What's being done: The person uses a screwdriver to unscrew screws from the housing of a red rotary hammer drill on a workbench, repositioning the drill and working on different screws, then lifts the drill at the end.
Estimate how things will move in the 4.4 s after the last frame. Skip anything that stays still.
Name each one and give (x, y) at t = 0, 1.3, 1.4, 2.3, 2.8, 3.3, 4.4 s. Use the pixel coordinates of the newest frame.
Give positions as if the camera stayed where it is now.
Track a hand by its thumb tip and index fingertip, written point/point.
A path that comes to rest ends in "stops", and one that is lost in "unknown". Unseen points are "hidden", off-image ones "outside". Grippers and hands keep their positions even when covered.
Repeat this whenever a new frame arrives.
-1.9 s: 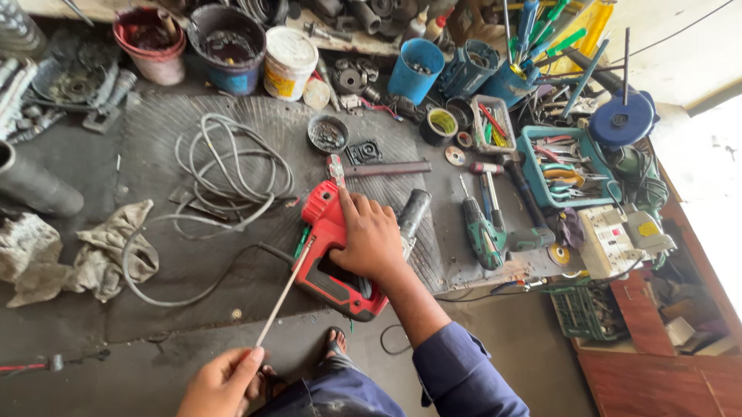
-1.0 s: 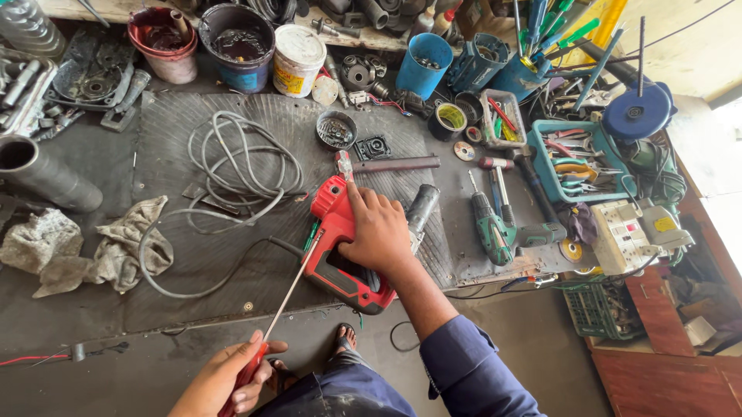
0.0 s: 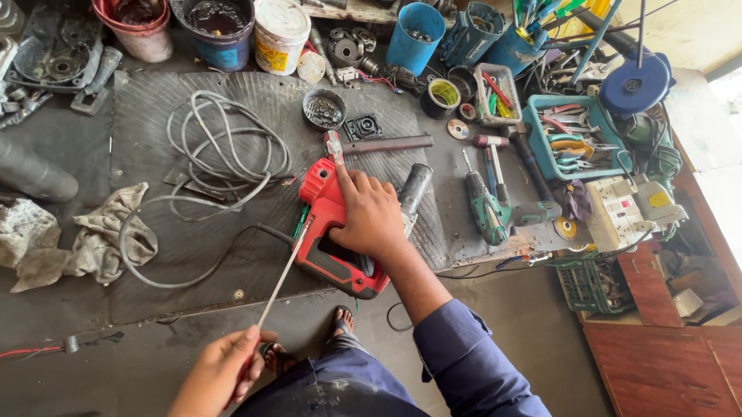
red rotary hammer drill: (345, 228) (346, 229) (345, 229) (346, 228) (358, 211) (358, 211) (352, 226)
long red-handled screwdriver: (264, 313) (261, 310) (267, 317) (259, 307) (255, 323) (252, 302) (271, 277)
left hand: (257, 331)/(276, 342) (257, 337)/(232, 339) (263, 334)/(276, 351) (242, 322)/(254, 342) (238, 321)/(244, 329) (239, 318)/(237, 305) (270, 288)/(250, 273)
right hand: (337, 231)/(341, 162) (336, 231)/(342, 164) (336, 229)/(341, 163) (334, 228)/(341, 163) (286, 305)/(272, 299) (279, 292)/(258, 284) (324, 231)/(313, 222)

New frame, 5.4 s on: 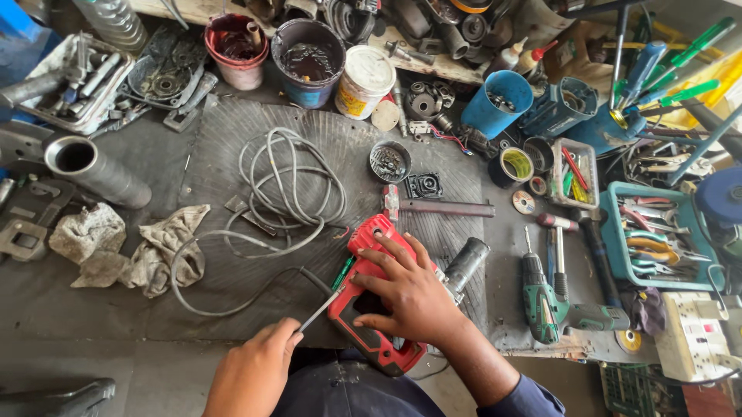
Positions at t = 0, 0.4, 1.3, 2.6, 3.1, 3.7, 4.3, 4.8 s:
red rotary hammer drill: (388, 290) (389, 290) (389, 288) (396, 283) (395, 281) (394, 286) (428, 309) (402, 278)
long red-handled screwdriver: (305, 326) (308, 322) (304, 327) (268, 318) (282, 333) (336, 344) (351, 301) (352, 247)
left hand: (296, 337)/(292, 326) (300, 334)/(294, 323) (303, 340)/(295, 325) (255, 336)/(247, 335) (279, 351)/(270, 342) (359, 375)/(371, 332) (437, 361)/(432, 324) (389, 260)/(378, 266)
right hand: (358, 325)/(357, 278) (358, 316)/(354, 276) (357, 313)/(351, 277) (352, 312)/(339, 304) (410, 175)/(405, 163) (463, 352)/(456, 351) (434, 372)/(444, 327) (406, 305)/(437, 268)

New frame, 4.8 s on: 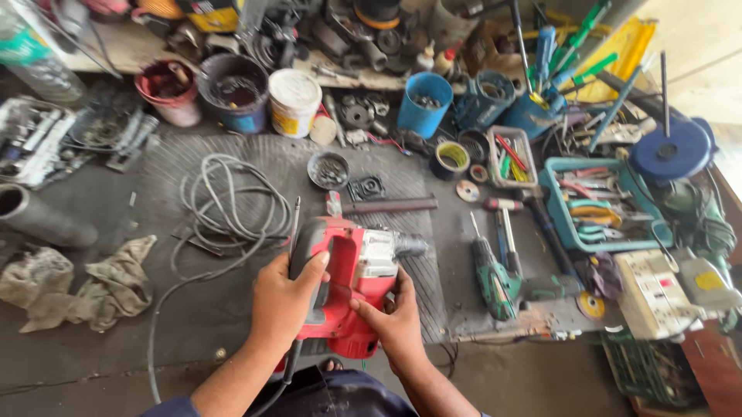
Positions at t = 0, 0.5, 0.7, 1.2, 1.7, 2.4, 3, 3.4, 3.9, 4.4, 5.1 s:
red rotary hammer drill: (351, 278) (339, 290) (340, 297) (332, 292) (333, 287) (332, 290) (330, 286) stops
long red-handled screwdriver: (291, 253) (268, 315) (273, 321) (254, 319) (246, 397) (235, 372) (231, 357) (230, 360) (240, 389) (247, 369) (242, 381)
left hand: (327, 259)/(322, 268) (287, 270)/(268, 290) (290, 295)/(270, 312) (262, 373)/(245, 330) (216, 413)/(222, 391) (198, 395)/(212, 365) (175, 365)/(206, 348) (196, 368)/(207, 339) (206, 396)/outside (216, 388)/(209, 363) (214, 380)/outside
right hand: (358, 303)/(390, 265) (346, 295)/(382, 256) (353, 299)/(383, 256) (342, 353)/(371, 305) (324, 359)/(378, 299) (322, 350)/(379, 297) (322, 350)/(376, 297) (320, 352)/(374, 297) (327, 358)/(373, 296) (330, 355)/(391, 289) (331, 351)/(388, 288)

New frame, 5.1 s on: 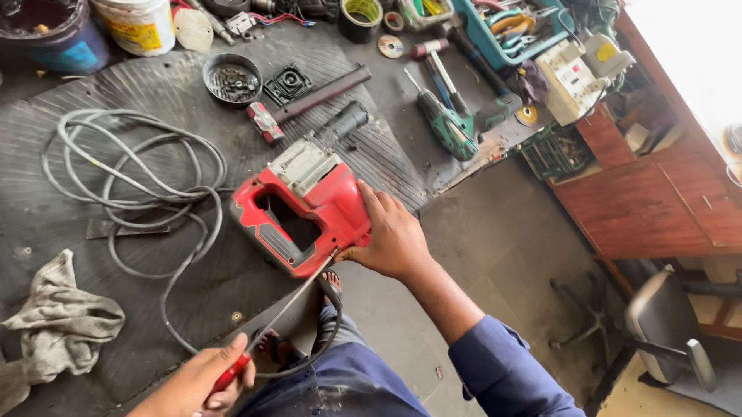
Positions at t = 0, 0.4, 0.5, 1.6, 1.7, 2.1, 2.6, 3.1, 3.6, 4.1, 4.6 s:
long red-handled screwdriver: (267, 328) (252, 312) (263, 316) (284, 311) (294, 318) (284, 313) (287, 313) (290, 316) (285, 320) (288, 321) (293, 322)
left hand: (240, 342)/(239, 380) (235, 339)/(226, 358) (244, 329)/(236, 348) (271, 334)/(264, 343) (278, 331)/(285, 354) (274, 340)/(266, 339) (273, 351)/(253, 341) (277, 351)/(258, 351) (275, 352)/(263, 349) (281, 348)/(264, 349) (291, 355)/(278, 358)
right hand: (338, 260)/(364, 178) (334, 263)/(361, 178) (336, 260)/(361, 177) (357, 249)/(359, 165) stops

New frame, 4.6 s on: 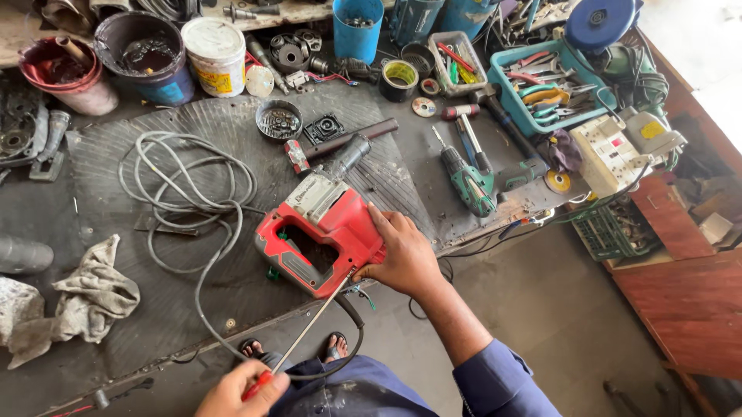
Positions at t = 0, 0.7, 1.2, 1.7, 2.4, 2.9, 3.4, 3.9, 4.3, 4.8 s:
left hand: (280, 383)/(268, 383) (283, 388)/(266, 386) (279, 390)/(261, 385) (283, 378)/(282, 378) (269, 378)/(254, 379) (269, 373)/(275, 395) (259, 389)/(269, 384) (250, 383)/(269, 391) (268, 396)/(260, 381) (291, 360)/(278, 361)
right hand: (356, 282)/(373, 203) (356, 285)/(372, 204) (357, 283)/(372, 204) (356, 283)/(372, 204) (357, 282)/(381, 210) (312, 344)/(294, 339) (304, 331)/(301, 336) (310, 330)/(298, 323) (306, 326)/(300, 322) (311, 318)/(301, 321)

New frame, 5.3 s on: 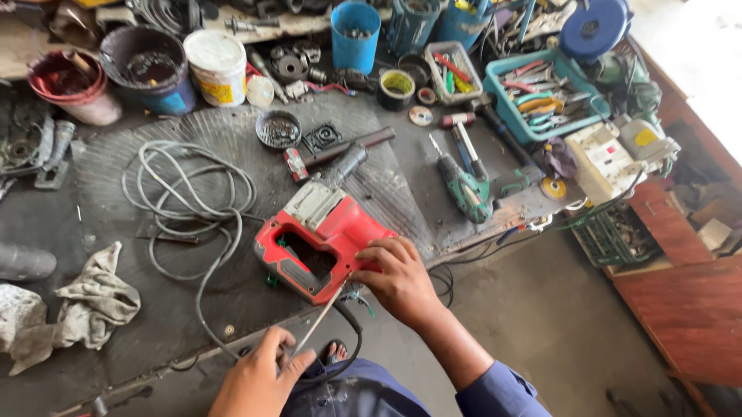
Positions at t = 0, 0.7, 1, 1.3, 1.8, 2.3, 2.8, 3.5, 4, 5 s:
red rotary hammer drill: (323, 234) (327, 235) (328, 233) (329, 232) (330, 232) (332, 233) (332, 234) (333, 238) stops
long red-handled screwdriver: (305, 338) (317, 314) (321, 307) (322, 306) (317, 306) (308, 314) (295, 318) (284, 312) (279, 322) (288, 328)
left hand: (306, 353)/(286, 342) (310, 310)/(305, 310) (313, 303)/(307, 304) (313, 302)/(306, 302) (314, 304)/(306, 303) (314, 308)/(303, 308) (298, 314)/(290, 313) (276, 325)/(272, 323) (267, 332)/(262, 333) (276, 339)/(272, 333)
right hand: (366, 284)/(353, 275) (361, 284)/(349, 280) (360, 283)/(350, 280) (359, 282)/(352, 278) (360, 282)/(352, 277) (350, 281)/(351, 273) (348, 282)/(357, 278) (357, 288)/(364, 280) (363, 290)/(368, 281) (355, 291)/(357, 284)

